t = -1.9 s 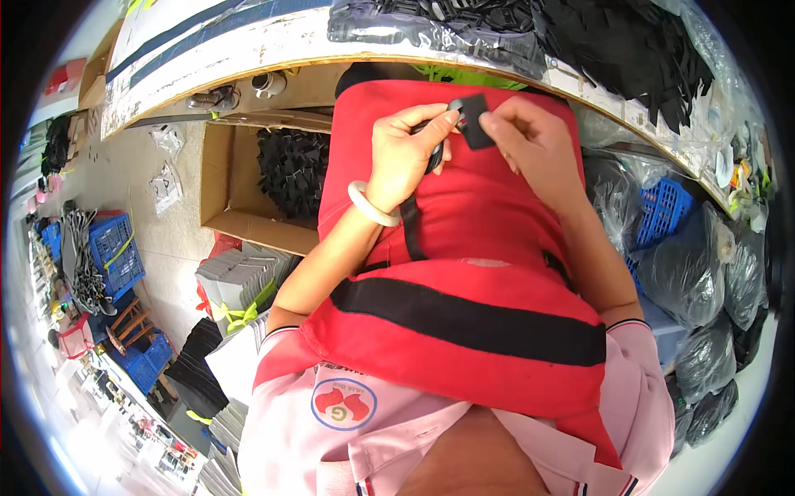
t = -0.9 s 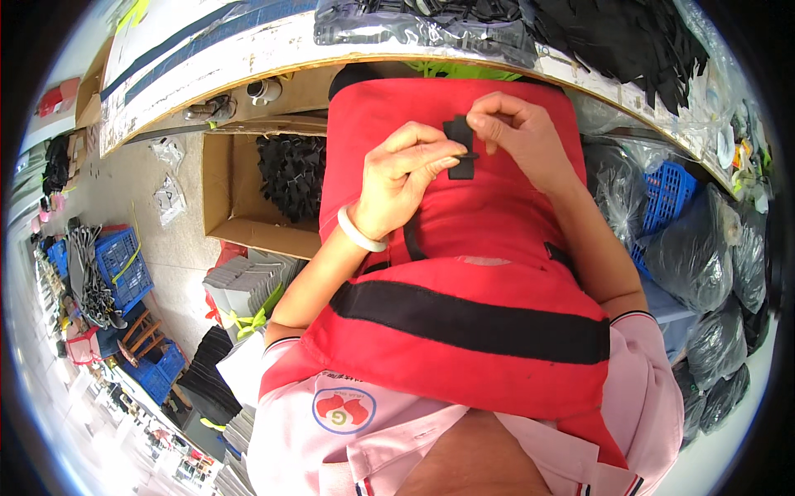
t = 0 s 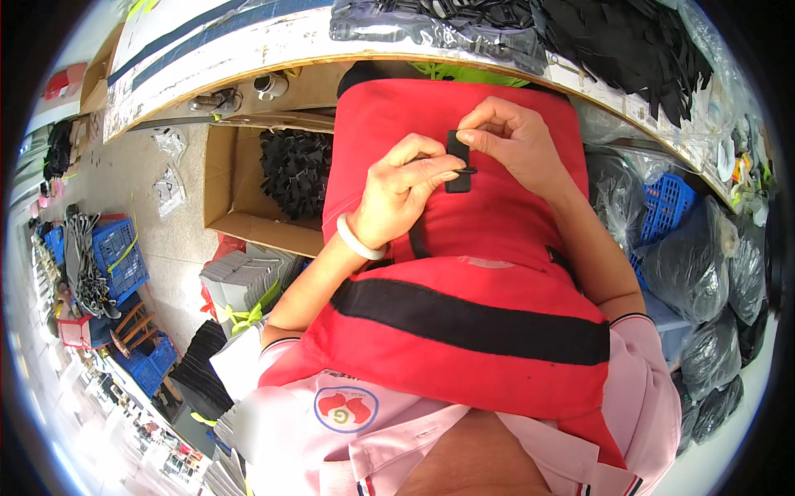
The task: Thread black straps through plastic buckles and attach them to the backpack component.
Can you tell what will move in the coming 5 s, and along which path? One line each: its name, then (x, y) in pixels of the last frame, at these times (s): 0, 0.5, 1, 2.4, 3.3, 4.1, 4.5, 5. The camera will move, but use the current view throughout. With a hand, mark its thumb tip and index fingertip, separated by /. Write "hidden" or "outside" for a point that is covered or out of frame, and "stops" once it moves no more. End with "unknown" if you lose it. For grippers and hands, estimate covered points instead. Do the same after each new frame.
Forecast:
black plastic buckle: hidden hidden (426, 153) (469, 123) (460, 123) (457, 123) (460, 118) (461, 131)
black webbing strap: hidden hidden hidden (527, 125) (502, 152) (485, 148) stops
small handful of black buckles: (376, 177) (289, 216) (407, 187) (427, 167) (430, 154) (420, 148) (420, 147) (430, 159)
left hand: (442, 173)/(461, 167) (292, 176)/(291, 160) (405, 131)/(439, 144) (451, 128)/(459, 131) (456, 137)/(457, 124) (455, 137)/(458, 130) stops
right hand: (466, 136)/(465, 133) (424, 159)/(418, 150) (442, 148)/(440, 151) (537, 104)/(535, 102) (491, 118)/(485, 131) (486, 121)/(476, 104) (481, 126)/(473, 112) (480, 120)/(469, 107)

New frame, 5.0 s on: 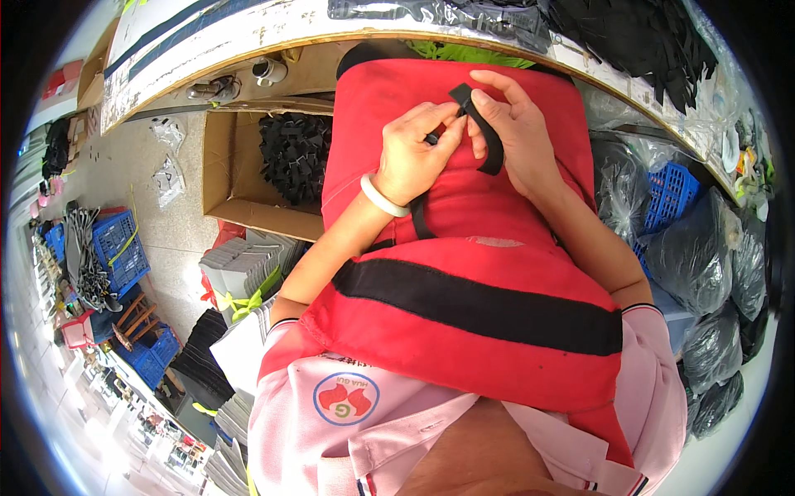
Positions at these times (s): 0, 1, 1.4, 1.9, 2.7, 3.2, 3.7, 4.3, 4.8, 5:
black plastic buckle: (463, 109) (463, 106) (468, 141) (467, 144) hidden hidden hidden hidden hidden hidden
black webbing strap: (483, 128) (470, 120) (462, 127) (461, 128) hidden hidden hidden hidden hidden hidden
black plastic buckle: hidden hidden hidden hidden hidden (440, 108) (431, 102) (462, 97) (466, 110) (465, 104)
black webbing strap: hidden hidden hidden hidden hidden hidden hidden (557, 109) (501, 141) (496, 139)
small handful of black buckles: (431, 138) (419, 127) hidden hidden hidden (422, 159) (417, 138) (437, 135) (438, 133) (427, 131)
left hand: (457, 121)/(457, 108) (456, 116)/(458, 103) (459, 150)/(467, 137) (455, 150)/(463, 140) (435, 134)/(445, 123) (421, 115)/(440, 124) (423, 105)/(436, 111) (459, 105)/(461, 112) (463, 124)/(462, 110) (458, 123)/(458, 107)
right hand: (483, 97)/(472, 85) (478, 107)/(478, 116) (478, 116)/(473, 118) (474, 111)/(477, 111) (426, 160)/(428, 166) (457, 107)/(451, 110) (627, 72)/(629, 59) (563, 79)/(550, 57) (489, 105)/(484, 113) (487, 99)/(479, 100)

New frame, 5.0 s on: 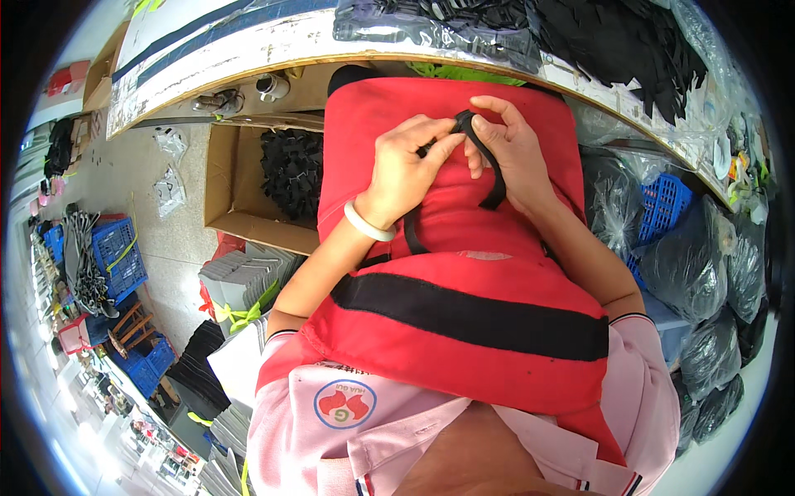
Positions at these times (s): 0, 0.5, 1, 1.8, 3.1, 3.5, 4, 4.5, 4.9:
black plastic buckle: (460, 124) (460, 126) (459, 119) (463, 157) hidden hidden hidden hidden hidden
black webbing strap: (488, 157) (482, 161) (471, 138) (460, 141) hidden hidden hidden hidden hidden
black plastic buckle: hidden hidden hidden hidden hidden (402, 135) (440, 142) (413, 132) (430, 120)
black plastic buckle: hidden hidden hidden hidden hidden (360, 185) (415, 165) hidden hidden
small handful of black buckles: (424, 150) (431, 158) (428, 145) hidden (303, 165) hidden hidden hidden hidden
left hand: (453, 142)/(453, 127) (443, 123)/(456, 131) (454, 126)/(454, 118) (451, 163)/(460, 152) (307, 169)/(288, 132) (376, 155)/(378, 113) (438, 140)/(452, 123) (423, 132)/(430, 131) (440, 129)/(444, 127)
right hand: (480, 119)/(473, 120) (475, 126)/(468, 119) (482, 130)/(480, 116) (475, 132)/(469, 135) (368, 171)/(359, 162) (406, 133)/(398, 139) (448, 139)/(440, 132) (604, 42)/(601, 30) (617, 33)/(614, 26)

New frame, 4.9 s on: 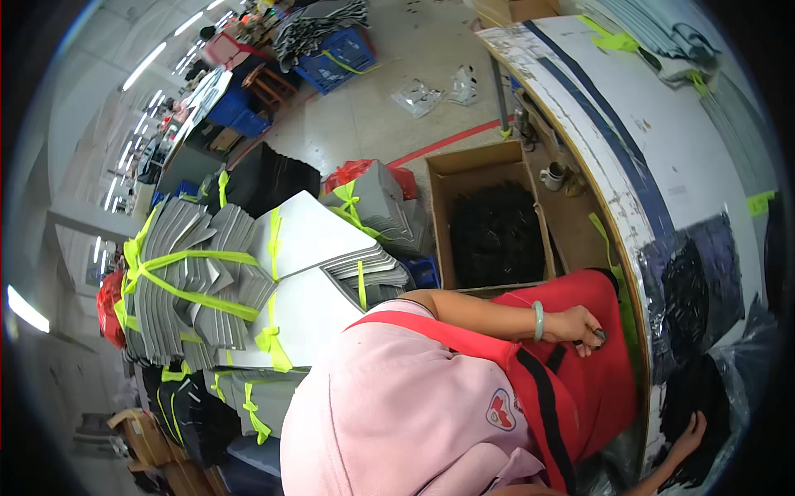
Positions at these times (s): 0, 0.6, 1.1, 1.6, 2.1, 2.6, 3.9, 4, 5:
black plastic buckle: (600, 335) hidden hidden (615, 313) (611, 318) (608, 325) (593, 345) (592, 347) (588, 351)
black webbing strap: hidden (653, 333) (622, 332) (607, 342) (601, 348) (596, 353) (579, 347) stops
black plastic buckle: hidden hidden hidden (589, 306) (587, 314) hidden (574, 319) (573, 320) (571, 326)
left hand: (597, 345)/(598, 346) (622, 312)/(616, 322) (614, 311)/(609, 318) (607, 321)/(614, 316) (604, 324)/(611, 316) (600, 330)/(609, 323) (590, 342)/(598, 340) (590, 343)/(598, 341) (583, 349)/(594, 346)
right hand: (697, 418)/(701, 413) (658, 335)/(658, 330) (631, 320)/(628, 318) (621, 330)/(611, 332) (622, 335)/(613, 335) (622, 336)/(613, 335) (603, 350)/(593, 352) (600, 351)/(591, 353) (596, 352)/(588, 351)

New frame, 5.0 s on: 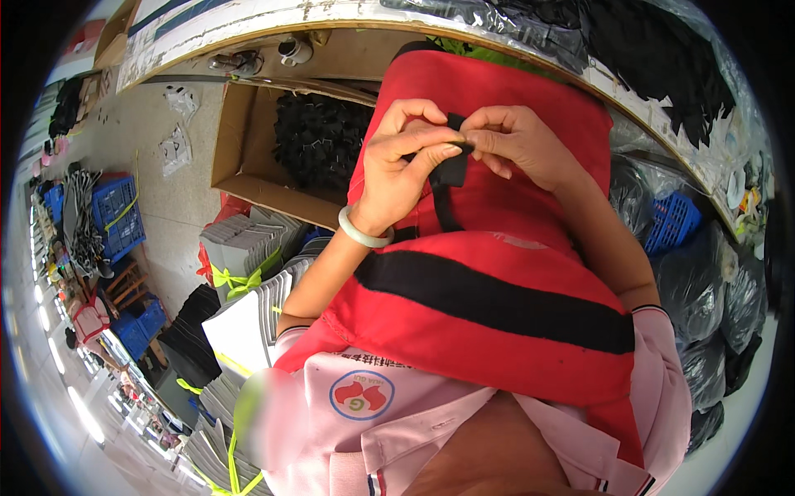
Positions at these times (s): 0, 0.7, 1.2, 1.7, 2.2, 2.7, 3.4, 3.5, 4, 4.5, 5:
black plastic buckle: (462, 145) (457, 165) hidden hidden hidden hidden hidden hidden hidden hidden hidden
black plastic buckle: (409, 156) hidden hidden (370, 116) (458, 92) (476, 107) (479, 106) (480, 105) (479, 120) stops
black webbing strap: hidden hidden hidden hidden (696, 44) (519, 154) (515, 146) (514, 144) (496, 148) (495, 113) (480, 125)
left hand: (454, 151)/(457, 136) (444, 172)/(449, 160) (267, 176)/(266, 168) (371, 118)/(372, 104) (447, 93)/(458, 102) (472, 119)/(477, 112) (479, 124)/(482, 111) (478, 124)/(481, 109) (473, 131)/(477, 114) (466, 104)/(475, 107) (473, 125)/(475, 108)
right hand: (470, 135)/(465, 142) (466, 128)/(468, 123) (573, 84)/(568, 78) (599, 27)/(602, 22) unknown

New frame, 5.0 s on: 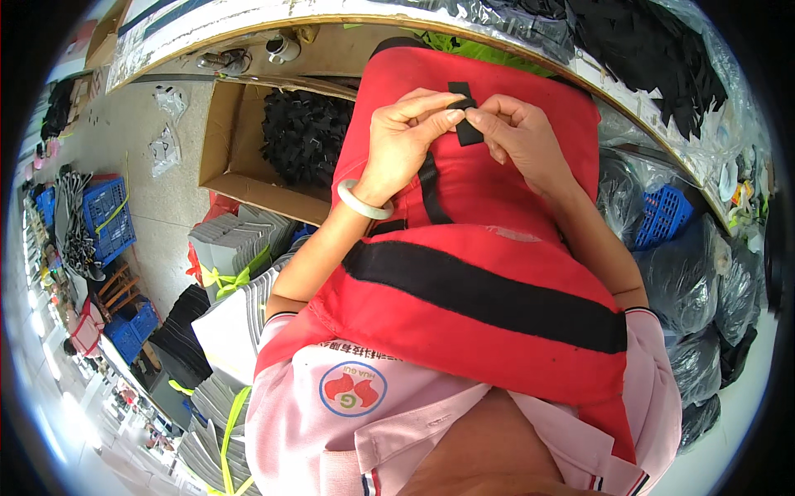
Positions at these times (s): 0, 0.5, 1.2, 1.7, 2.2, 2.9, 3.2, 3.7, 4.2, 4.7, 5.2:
black plastic buckle: (462, 105) (469, 134) hidden hidden hidden hidden hidden hidden hidden hidden hidden
handful of black buckles: hidden hidden hidden hidden outside (417, 73) (403, 109) (396, 110) (431, 124) (451, 122) (453, 104)
black plastic buckle: hidden hidden hidden hidden hidden hidden (475, 108) (497, 117) (527, 130) (483, 139) (464, 135)
left hand: (457, 116)/(459, 99) (459, 144)/(468, 130) (383, 78)/(377, 48) outside outside (405, 39)/(433, 38) (396, 75)/(410, 78) (395, 80)/(408, 79) (441, 82)/(455, 92) (439, 88)/(462, 92) (451, 77)/(463, 84)
right hand: (476, 113)/(477, 128) (479, 105)/(476, 107) (435, 153)/(435, 152) (448, 147)/(446, 146) (447, 149)/(444, 148) (461, 92)/(466, 86) (468, 110)/(462, 105) (542, 93)/(540, 92) (532, 128)/(522, 116) (487, 134)/(474, 128) (474, 136)/(459, 121)

